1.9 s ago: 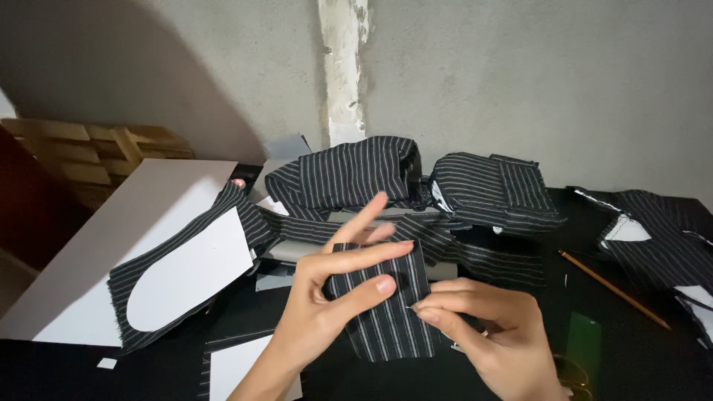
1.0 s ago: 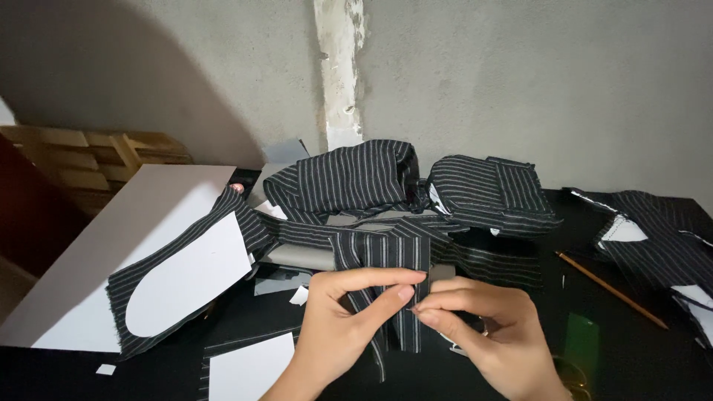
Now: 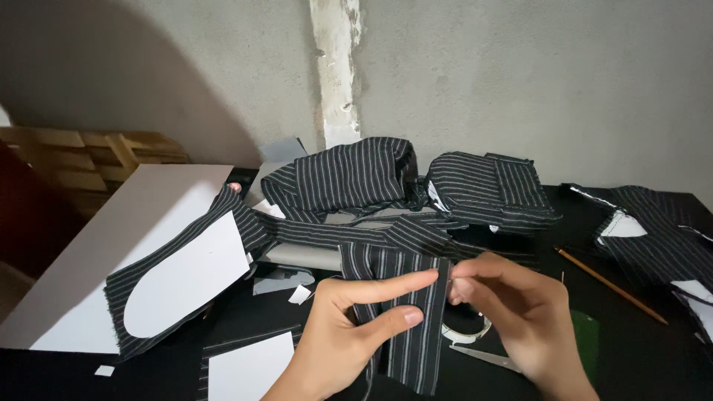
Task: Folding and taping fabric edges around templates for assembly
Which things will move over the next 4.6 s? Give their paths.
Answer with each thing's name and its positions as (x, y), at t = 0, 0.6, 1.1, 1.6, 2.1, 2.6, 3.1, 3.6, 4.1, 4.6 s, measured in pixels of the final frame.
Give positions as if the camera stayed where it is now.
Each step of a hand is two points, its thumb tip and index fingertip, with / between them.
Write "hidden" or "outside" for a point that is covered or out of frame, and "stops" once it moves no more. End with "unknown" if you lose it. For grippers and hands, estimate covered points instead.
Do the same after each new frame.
pinstriped fabric piece with white backing: (399, 312) (401, 313) (403, 316) (402, 315) (395, 301) (389, 308) (381, 313) (392, 335) (386, 323) (411, 330)
sewing needle with dark thread: hidden hidden hidden hidden (445, 267) (426, 307) (413, 314) (435, 278) (434, 300) (433, 326)
left hand: (420, 309)/(432, 275) (425, 311)/(438, 273) (423, 313)/(443, 280) (421, 312)/(441, 279) (419, 301)/(405, 228) (387, 267)/(383, 225) (400, 275)/(386, 230) (418, 293)/(395, 265) (408, 281)/(403, 254) (402, 283)/(402, 273)
right hand: (464, 286)/(452, 273) (462, 281)/(455, 274) (466, 283)/(459, 281) (464, 278)/(456, 282) (469, 273)/(458, 271) (440, 308)/(429, 311) (426, 315)/(414, 314) (449, 286)/(438, 277) (432, 334)/(427, 335) (442, 321)/(440, 334)

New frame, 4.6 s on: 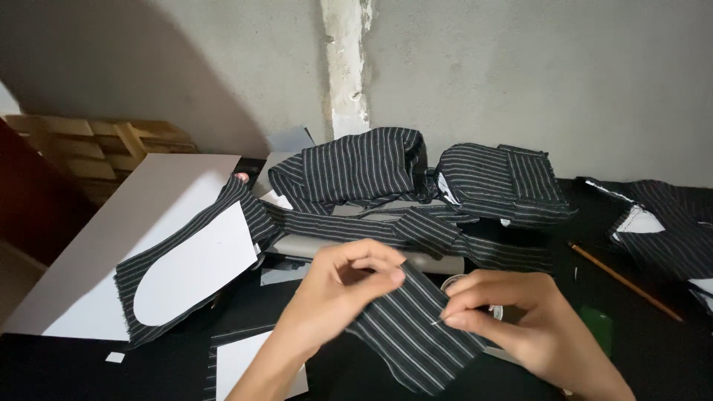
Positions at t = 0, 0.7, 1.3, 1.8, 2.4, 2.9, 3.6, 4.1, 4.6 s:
pinstriped fabric piece with white backing: (414, 326) (403, 300) (412, 288) (415, 256) (422, 301) (413, 308) (412, 338) (410, 337) (425, 321)
sewing needle with dark thread: (437, 322) (426, 297) (439, 279) hidden hidden (434, 289) (439, 299) (438, 297) hidden
left hand: (406, 278)/(406, 268) (415, 276)/(386, 230) (392, 306)/(421, 274) (439, 298)/(418, 255) (403, 265)/(412, 247) (412, 281)/(413, 296) (415, 301)/(419, 298) (414, 302)/(421, 302) (420, 291)/(416, 298)
right hand: (446, 318)/(443, 331) (437, 301)/(434, 296) (453, 285)/(445, 284) (459, 267)/(457, 262) (489, 271)/(476, 271) (441, 298)/(439, 299) (450, 305)/(454, 329) (454, 304)/(464, 330) (445, 294)/(447, 313)

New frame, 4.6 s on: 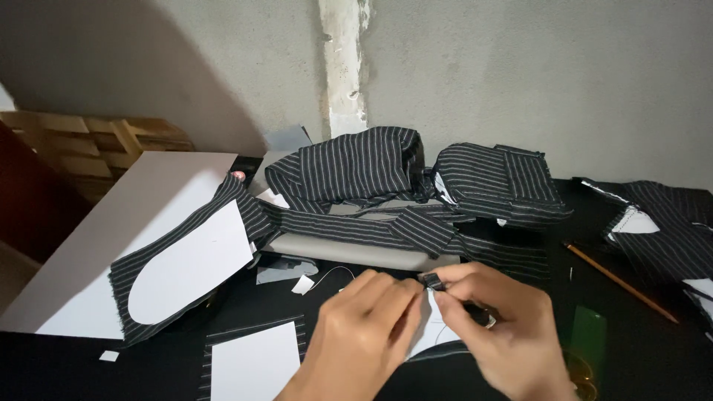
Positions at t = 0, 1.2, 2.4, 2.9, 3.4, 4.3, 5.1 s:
pinstriped fabric piece with white backing: (424, 322) (419, 347) (405, 337) (343, 258) (392, 282) (414, 325) (427, 334)
left hand: (420, 292)/(415, 299) (431, 305)/(427, 294) (424, 286)/(416, 299) (339, 220)/(336, 221) (380, 241)/(378, 243) (417, 274)/(417, 269) (414, 273)/(415, 277)
right hand: (444, 295)/(446, 314) (445, 290)/(436, 284) (455, 300)/(439, 295) unknown

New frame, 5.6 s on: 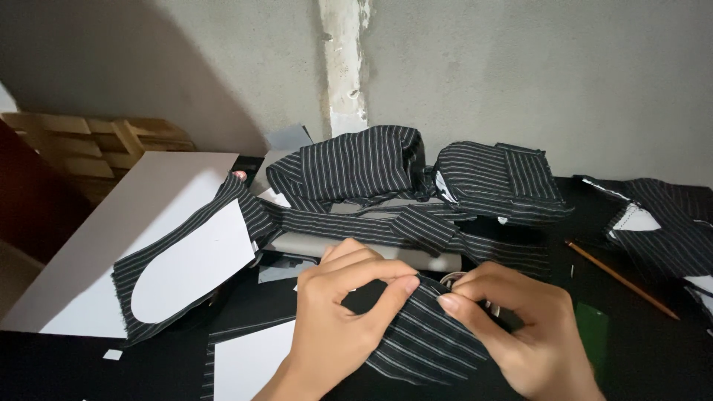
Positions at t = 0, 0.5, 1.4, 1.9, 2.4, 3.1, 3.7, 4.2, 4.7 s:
pinstriped fabric piece with white backing: (423, 332) (427, 337) (448, 339) (419, 289) (431, 318) (459, 359) (449, 340) (443, 343) (438, 329)
left hand: (416, 273)/(415, 284) (417, 272)/(415, 280) (437, 292)/(433, 298) (403, 270)/(407, 272) (432, 294)/(435, 288) (434, 292)/(435, 296) (410, 278)/(411, 274) (402, 278)/(404, 275) (403, 267)/(406, 262)
right hand: (446, 301)/(447, 310) (447, 301)/(453, 315) (454, 287)/(458, 306) (445, 305)/(435, 309) (448, 307)/(445, 320) (505, 240)/(494, 250) (683, 257)/(693, 260) unknown

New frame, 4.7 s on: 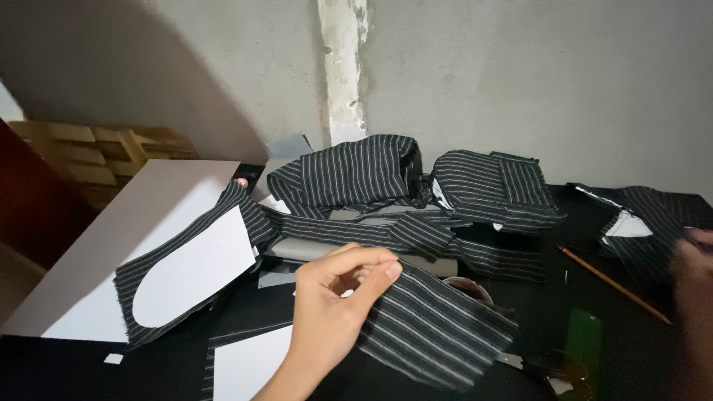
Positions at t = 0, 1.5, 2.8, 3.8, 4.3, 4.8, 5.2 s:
pinstriped fabric piece with white backing: (432, 327) (424, 269) (410, 313) (404, 317) (406, 333) stops
sewing needle with dark thread: hidden hidden (463, 247) (446, 271) (437, 299) stops
left hand: (399, 268)/(401, 264) (424, 275)/(421, 242) (411, 280)/(413, 275) (412, 284)/(411, 289) (413, 295)/(417, 297) stops

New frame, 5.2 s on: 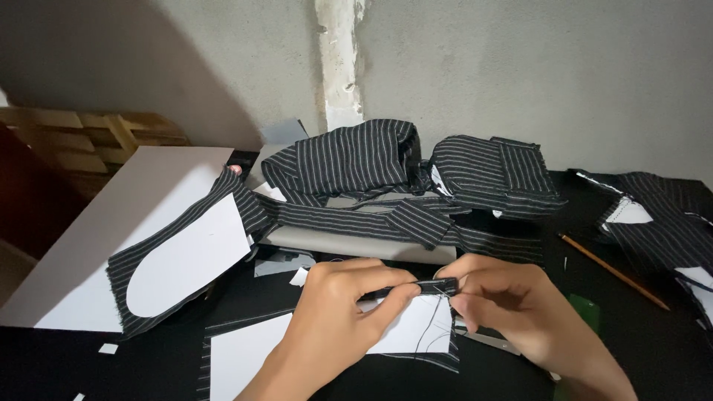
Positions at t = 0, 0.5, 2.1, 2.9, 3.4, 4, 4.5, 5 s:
pinstriped fabric piece with white backing: (405, 322) (406, 321) (429, 305) (434, 342) (414, 337) (414, 347) (406, 348) (421, 306)
sewing needle with dark thread: (439, 291) (439, 290) (435, 255) hidden hidden hidden hidden hidden
left hand: (414, 285)/(415, 289) (415, 285)/(416, 289) (424, 288)/(421, 286) (440, 301)/(438, 304) (417, 287)/(416, 292) (413, 300)/(424, 299) (409, 294)/(423, 307) (403, 270)/(403, 263)
right hand: (454, 298)/(478, 337) (454, 299)/(475, 337) (440, 301)/(466, 280) (609, 237)/(596, 218) unknown

